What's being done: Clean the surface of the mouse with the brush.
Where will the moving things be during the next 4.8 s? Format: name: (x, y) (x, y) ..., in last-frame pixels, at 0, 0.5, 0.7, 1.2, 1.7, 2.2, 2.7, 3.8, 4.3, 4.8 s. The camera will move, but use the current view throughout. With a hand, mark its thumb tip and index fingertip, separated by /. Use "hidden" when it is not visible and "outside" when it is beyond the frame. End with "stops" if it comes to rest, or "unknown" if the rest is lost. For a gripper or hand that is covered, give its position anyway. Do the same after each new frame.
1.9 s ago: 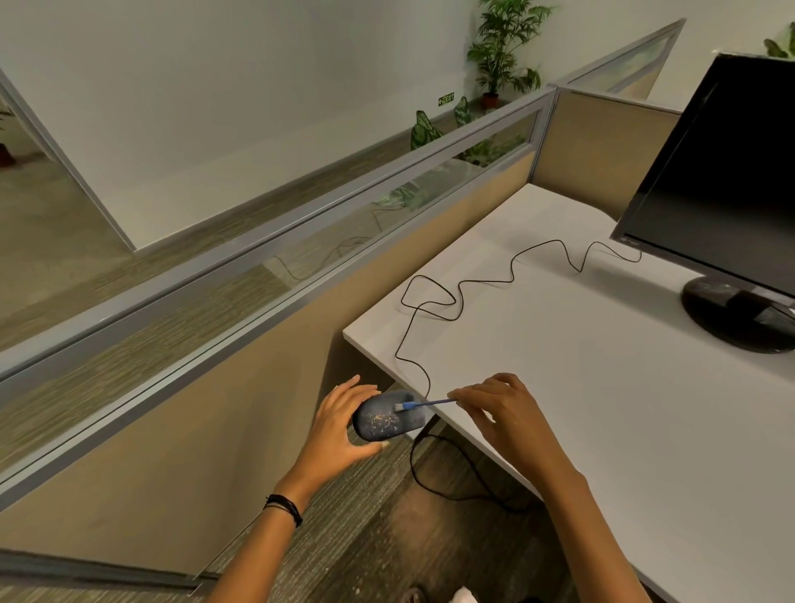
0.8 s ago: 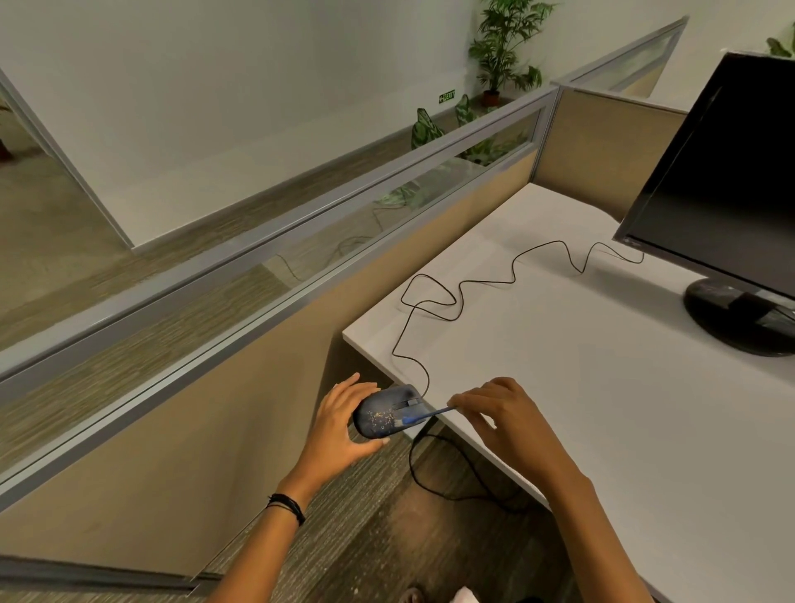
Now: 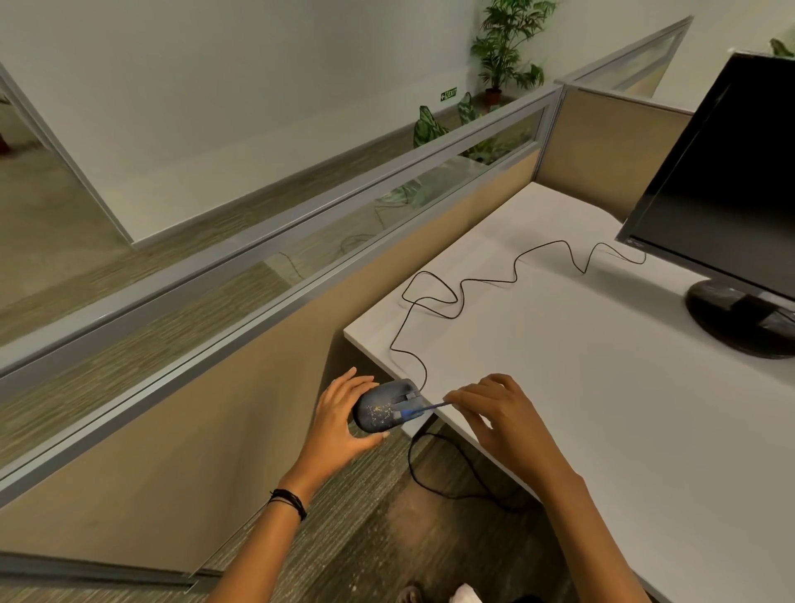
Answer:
dark gray wired mouse: (388, 407) (384, 402) (384, 402) (385, 395) (387, 398) (395, 403) (395, 402) (404, 399) (406, 402) (405, 406)
small blue cleaning brush: (426, 408) (420, 405) (421, 409) (422, 400) (420, 407) (428, 392) (436, 403) (442, 391) (436, 393) (433, 398)
left hand: (392, 429)/(376, 378) (389, 423)/(373, 375) (389, 424)/(373, 377) (388, 417)/(370, 373) (391, 421)/(372, 377) (400, 425)/(381, 378) (400, 425)/(384, 377) (409, 420)/(392, 374) (411, 422)/(393, 376) (408, 427)/(392, 380)
right hand: (457, 415)/(446, 403) (451, 420)/(440, 410) (454, 420)/(443, 408) (454, 425)/(441, 399) (450, 429)/(438, 404) (457, 420)/(446, 392) (468, 417)/(457, 399) (476, 408)/(465, 388) (465, 416)/(455, 393) (464, 429)/(454, 398)

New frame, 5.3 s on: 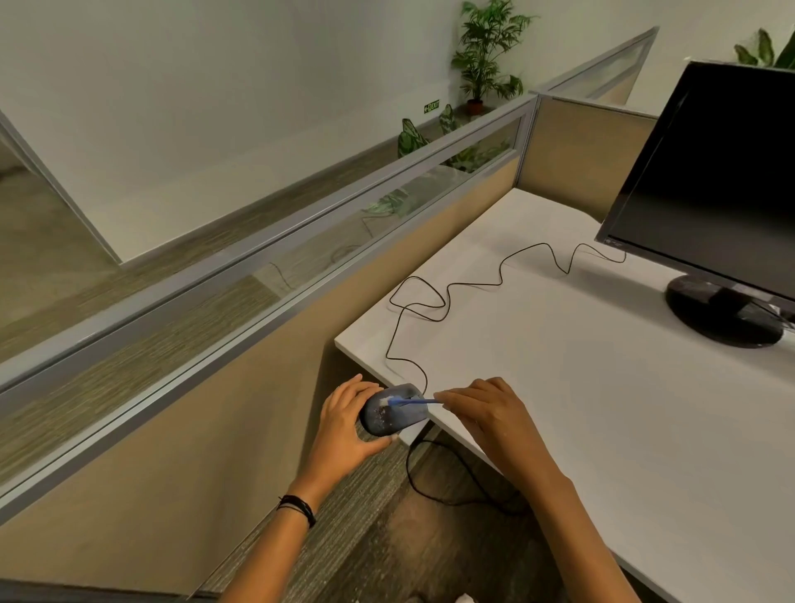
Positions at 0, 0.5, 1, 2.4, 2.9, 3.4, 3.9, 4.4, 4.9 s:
small blue cleaning brush: (415, 402) (412, 404) (412, 415) (399, 411) (403, 400) (430, 400) (439, 402) (442, 395) (390, 411)
right hand: (447, 431)/(436, 403) (440, 427)/(429, 402) (443, 429)/(430, 408) (434, 441)/(418, 408) (433, 418)/(423, 401) (449, 401)/(441, 400) (466, 400)/(458, 400) (469, 394)/(462, 392) (412, 410)/(403, 406)

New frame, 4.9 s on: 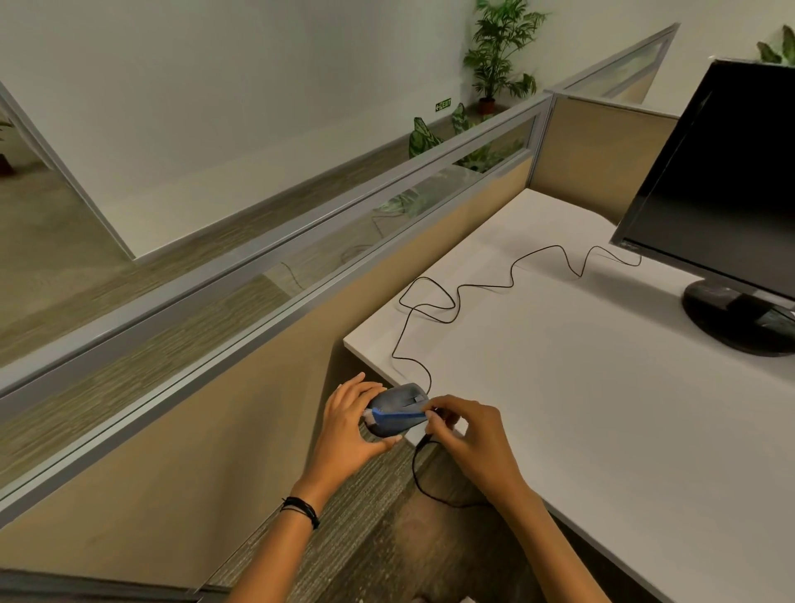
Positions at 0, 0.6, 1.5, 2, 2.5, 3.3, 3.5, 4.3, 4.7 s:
dark gray wired mouse: (396, 410) (397, 405) (393, 408) (393, 410) (395, 411) (401, 418) (401, 417) (405, 422) (404, 431)
small blue cleaning brush: (400, 414) (424, 400) (411, 403) (419, 403) (432, 412) (420, 414) (448, 411) (459, 410) (465, 408)
left hand: (403, 433)/(383, 382) (402, 426)/(385, 379) (398, 430)/(382, 383) (398, 432)/(383, 386) (401, 433)/(383, 386) (404, 440)/(388, 391) (404, 440)/(387, 392) (407, 443)/(390, 393) (405, 453)/(392, 401)
right hand: (422, 414)/(413, 410) (450, 390)/(443, 393) (447, 390)/(436, 395) (451, 396)/(440, 398) (461, 401)/(454, 404) (457, 404)/(447, 406) (478, 402)/(471, 404) (501, 407)/(487, 406) (501, 402)/(488, 404)

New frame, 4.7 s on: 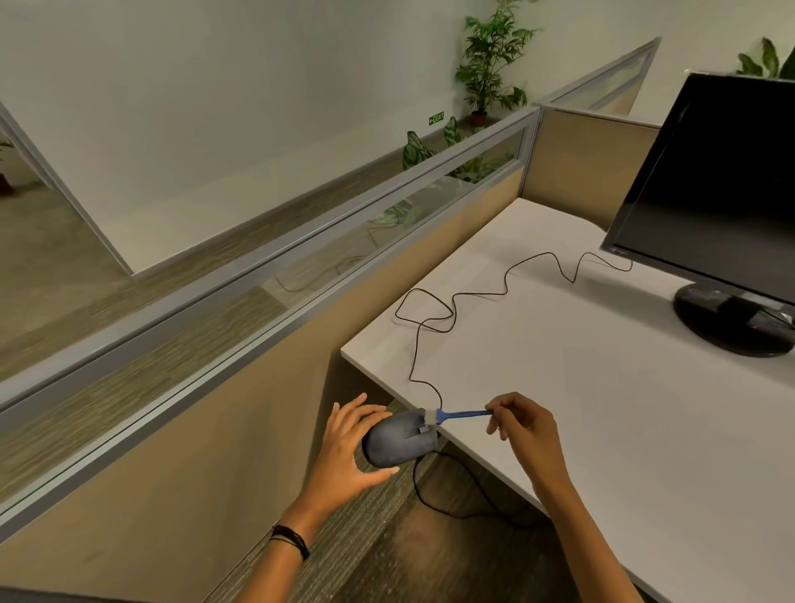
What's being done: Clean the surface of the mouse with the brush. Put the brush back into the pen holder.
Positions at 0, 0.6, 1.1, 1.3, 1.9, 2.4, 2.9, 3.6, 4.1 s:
dark gray wired mouse: (400, 438) (399, 431) (405, 429) (420, 424) (489, 411) (524, 394) (532, 388) stops
small blue cleaning brush: (461, 414) (460, 409) (484, 397) (505, 402) (566, 409) (631, 415) (688, 420) outside outside
left hand: (402, 461)/(389, 409) (401, 454)/(386, 402) (407, 451)/(390, 401) (422, 446)/(404, 399) (490, 433)/(472, 392) (526, 420)/(511, 382) (538, 418)/(518, 383) (656, 396)/(675, 393) (736, 420)/(739, 399)
right hand: (496, 407)/(482, 409) (491, 404)/(477, 410) (524, 399)/(504, 398) (548, 407)/(527, 403) (608, 426)/(589, 418) (675, 435)/(656, 427) (732, 449)/(714, 435) outside outside

